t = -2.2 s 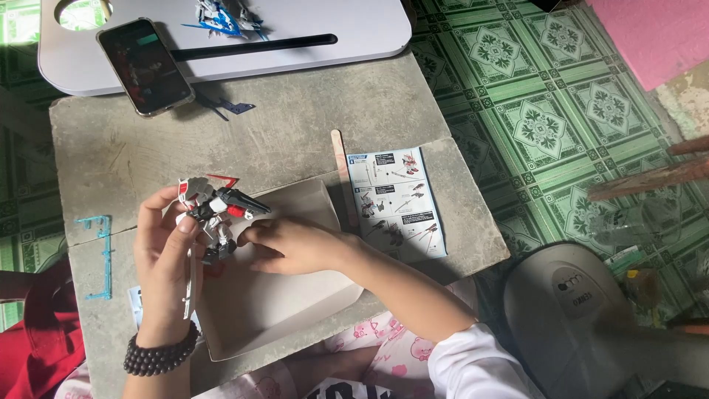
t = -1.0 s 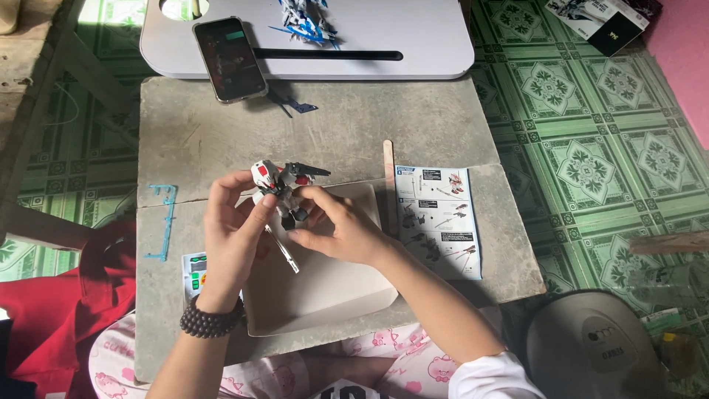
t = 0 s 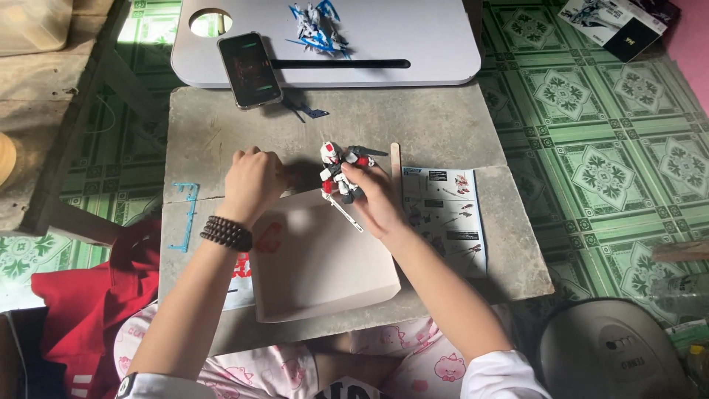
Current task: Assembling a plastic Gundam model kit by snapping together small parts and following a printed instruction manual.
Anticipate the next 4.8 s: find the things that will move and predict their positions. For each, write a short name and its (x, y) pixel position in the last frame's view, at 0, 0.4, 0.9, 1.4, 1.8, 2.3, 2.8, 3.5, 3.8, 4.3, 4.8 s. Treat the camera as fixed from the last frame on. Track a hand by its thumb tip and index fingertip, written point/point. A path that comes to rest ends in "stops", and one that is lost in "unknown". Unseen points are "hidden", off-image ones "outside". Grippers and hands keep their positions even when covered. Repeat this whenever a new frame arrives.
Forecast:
red, white and grey Gundam figure: (342, 172) (341, 173) (322, 184) (321, 187) (320, 184) (317, 185) (320, 187) (312, 191) stops
red V-shaped antenna piece: (283, 153) (279, 144) (292, 188) (292, 189) (292, 185) (292, 181) (295, 178) (282, 184) stops
long white model sword: (346, 214) (354, 218) (336, 232) (335, 237) (331, 235) (317, 235) (321, 240) stops
left hand: (290, 179)/(277, 175) (285, 157)/(285, 155) (279, 193)/(285, 195) (279, 194)/(284, 197) (283, 192)/(283, 191) (282, 187)/(284, 175) (286, 190)/(290, 172) (294, 200)/(297, 175) (295, 201)/(296, 176) (292, 199)/(294, 179) (273, 187)/(293, 170)
right hand: (335, 163)/(334, 164) (327, 166)/(330, 168) (311, 194)/(316, 168) (309, 199)/(314, 171) (313, 195)/(313, 172) (310, 195)/(310, 167) (310, 195)/(310, 176) (304, 213)/(311, 178) (301, 210)/(309, 169) (302, 209)/(308, 173) (304, 206)/(315, 169)

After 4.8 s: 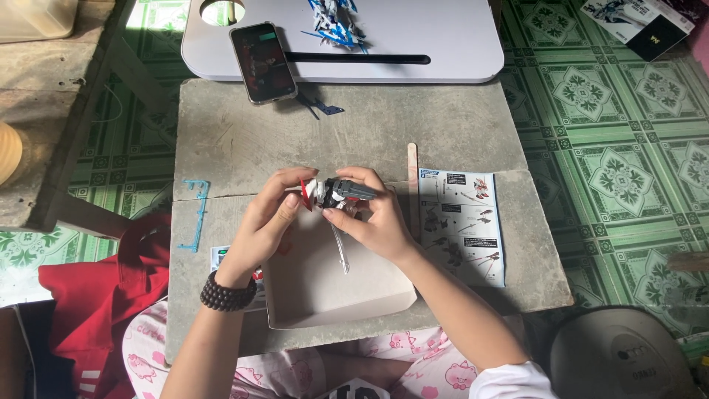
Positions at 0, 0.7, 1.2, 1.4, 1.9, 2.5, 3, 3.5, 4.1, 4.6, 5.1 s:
red, white and grey Gundam figure: (333, 194) (340, 191) (339, 191) (341, 193) (342, 193) (350, 195) (339, 204) (336, 205) (336, 205) (339, 199) (344, 195)
red V-shaped antenna piece: (305, 193) (312, 185) (312, 186) (315, 187) (319, 193) (319, 200) (309, 216) (303, 203) (302, 205) (308, 212) (311, 201)
long white model sword: (340, 250) (340, 246) (337, 249) (339, 252) (336, 251) (355, 167) (349, 174) hidden hidden hidden hidden
left hand: (295, 195)/(314, 176) (321, 211)/(317, 175) (318, 205)/(319, 177) (318, 207)/(318, 180) (318, 213)/(320, 183) (312, 235)/(297, 159) (324, 223)/(319, 191) (320, 216)/(312, 188) (320, 216)/(317, 189) (323, 229)/(321, 192) (291, 219)/(286, 155)
right hand: (325, 213)/(336, 175) (329, 206)/(341, 173) (326, 208)/(338, 173) (325, 210)/(335, 174) (323, 213)/(336, 173) (342, 204)/(360, 176) (338, 208)/(339, 188) (338, 210)/(336, 190) (338, 210)/(330, 190) (340, 210)/(351, 188) (341, 203)/(355, 176)

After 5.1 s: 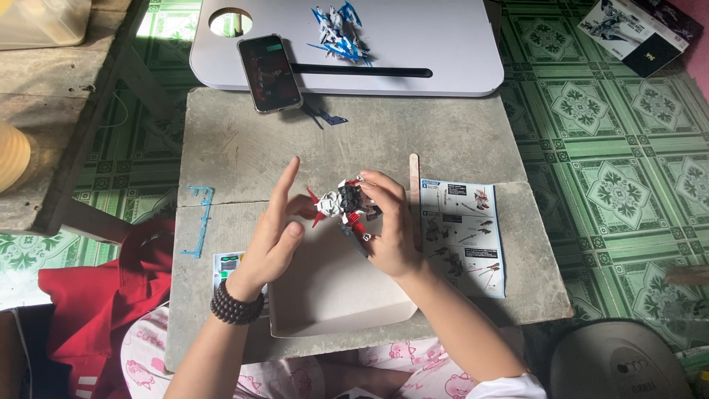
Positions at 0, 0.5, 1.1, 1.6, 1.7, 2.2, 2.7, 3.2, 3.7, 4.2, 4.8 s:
red, white and grey Gundam figure: (348, 203) (330, 217) (322, 209) (324, 209) (325, 208) (325, 208) (327, 207) (331, 202) (338, 199) (335, 202) (333, 205)
red V-shaped antenna piece: (316, 207) hidden hidden hidden hidden hidden hidden hidden hidden hidden (302, 191)
left hand: (296, 224)/(292, 162) (322, 232)/(314, 177) (318, 224)/(312, 181) (321, 232)/(307, 185) (321, 232)/(310, 185) (322, 231)/(310, 188) (326, 230)/(312, 183) (332, 225)/(317, 191) (315, 214)/(317, 196) (312, 206)/(312, 191) (308, 200)/(296, 186)
right hand: (344, 210)/(360, 184) (340, 220)/(320, 218) (349, 213)/(354, 161) (351, 211)/(354, 186) (352, 208)/(357, 184) (354, 210)/(363, 195) (354, 206)/(364, 184) (342, 215)/(349, 163) (347, 208)/(365, 155) (340, 214)/(358, 167) (334, 218)/(350, 172)

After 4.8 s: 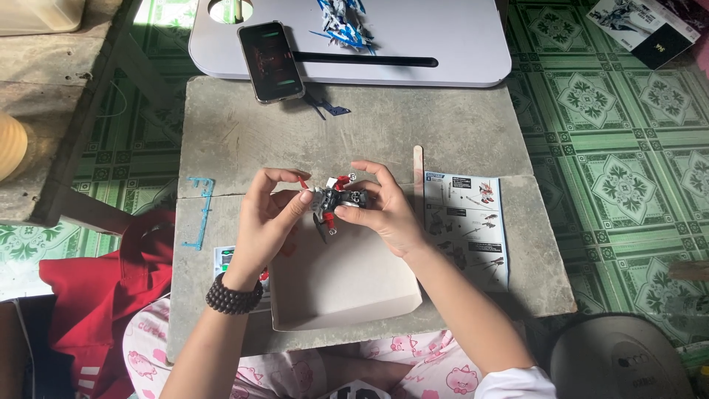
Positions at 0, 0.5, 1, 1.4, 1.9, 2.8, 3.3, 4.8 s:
red, white and grey Gundam figure: (336, 199) (332, 198) (348, 182) (349, 177) (328, 177) (336, 184) (325, 182) (334, 193)
red V-shaped antenna piece: (304, 185) (317, 175) (342, 150) (348, 142) (337, 141) (350, 156) (344, 154) (354, 168)
long white model sword: hidden hidden hidden hidden (367, 159) hidden hidden (334, 162)
left hand: (310, 194)/(298, 180) (307, 197)/(309, 169) (293, 212)/(291, 178) (333, 228)/(336, 202) (321, 211)/(312, 183) (331, 216)/(323, 187) (312, 208)/(314, 185) (321, 223)/(322, 186)
right hand: (337, 213)/(353, 165) (333, 213)/(340, 171) (354, 193)/(356, 164) (360, 189)/(358, 162) (353, 197)/(345, 166) (336, 199)/(337, 177) (377, 174)/(354, 165) (365, 189)/(357, 170)

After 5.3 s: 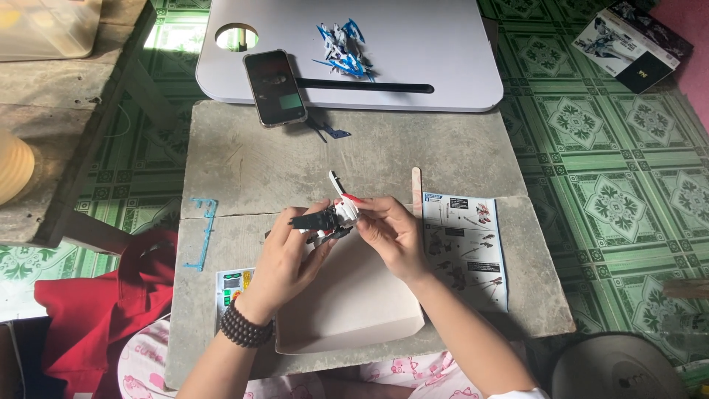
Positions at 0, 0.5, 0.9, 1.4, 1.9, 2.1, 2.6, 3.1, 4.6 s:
red, white and grey Gundam figure: (330, 221) (334, 229) (333, 228) (327, 225) (327, 224) (327, 224) (327, 225) (300, 204) (261, 200)
red V-shaped antenna piece: (353, 199) (356, 211) (355, 207) (348, 202) (350, 203) (350, 204) (350, 204) (313, 177) (253, 164)
long white model sword: (336, 183) (336, 183) (336, 183) (336, 183) (336, 183) (336, 183) (336, 183) (336, 183) (317, 234)
left hand: (331, 238)/(328, 200) (332, 245)/(321, 219) (332, 248)/(324, 227) (326, 238)/(314, 228) (329, 239)/(314, 231) (329, 240)/(313, 235) (326, 241)/(320, 221) (294, 221)/(293, 201) (253, 217)/(284, 187)
right hand: (358, 223)/(355, 204) (344, 235)/(349, 217) (353, 232)/(357, 211) (357, 228)/(356, 206) (358, 229)/(359, 211) (358, 230)/(359, 212) (362, 235)/(361, 210) (373, 190)/(372, 182) (334, 230)/(330, 234)

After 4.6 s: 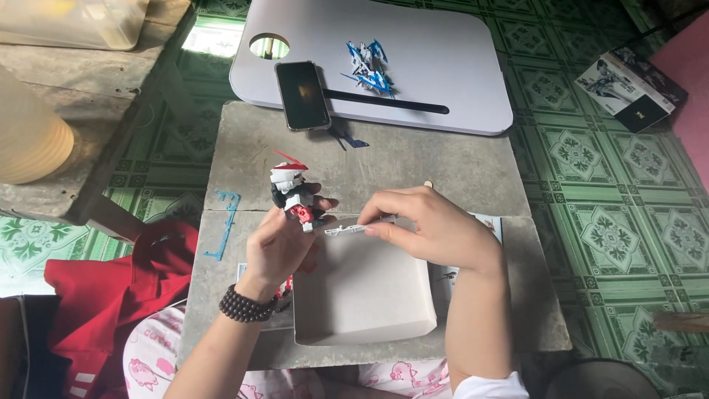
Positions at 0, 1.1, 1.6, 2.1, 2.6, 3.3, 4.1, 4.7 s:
red, white and grey Gundam figure: (295, 196) (302, 199) (301, 201) (300, 199) (303, 201) (306, 197) (311, 199) (312, 200)
red V-shaped antenna piece: (291, 162) (299, 167) (300, 166) (299, 166) (302, 167) (305, 164) (309, 167) (309, 168)
long white model sword: (349, 229) (372, 163) (361, 207) (345, 223) stops
left hand: (286, 211)/(316, 186) (292, 215)/(318, 188) (291, 216)/(318, 191) (289, 216)/(319, 191) (293, 217)/(320, 194) (302, 216)/(320, 186) (328, 230)/(326, 188) (329, 236)/(327, 188)
right hand: (367, 226)/(363, 230) (377, 183)/(361, 169) (363, 212)/(353, 209) (355, 220)/(348, 231) (352, 227)/(343, 236) (352, 219)/(357, 237) (350, 220)/(364, 236) (347, 222)/(363, 238)

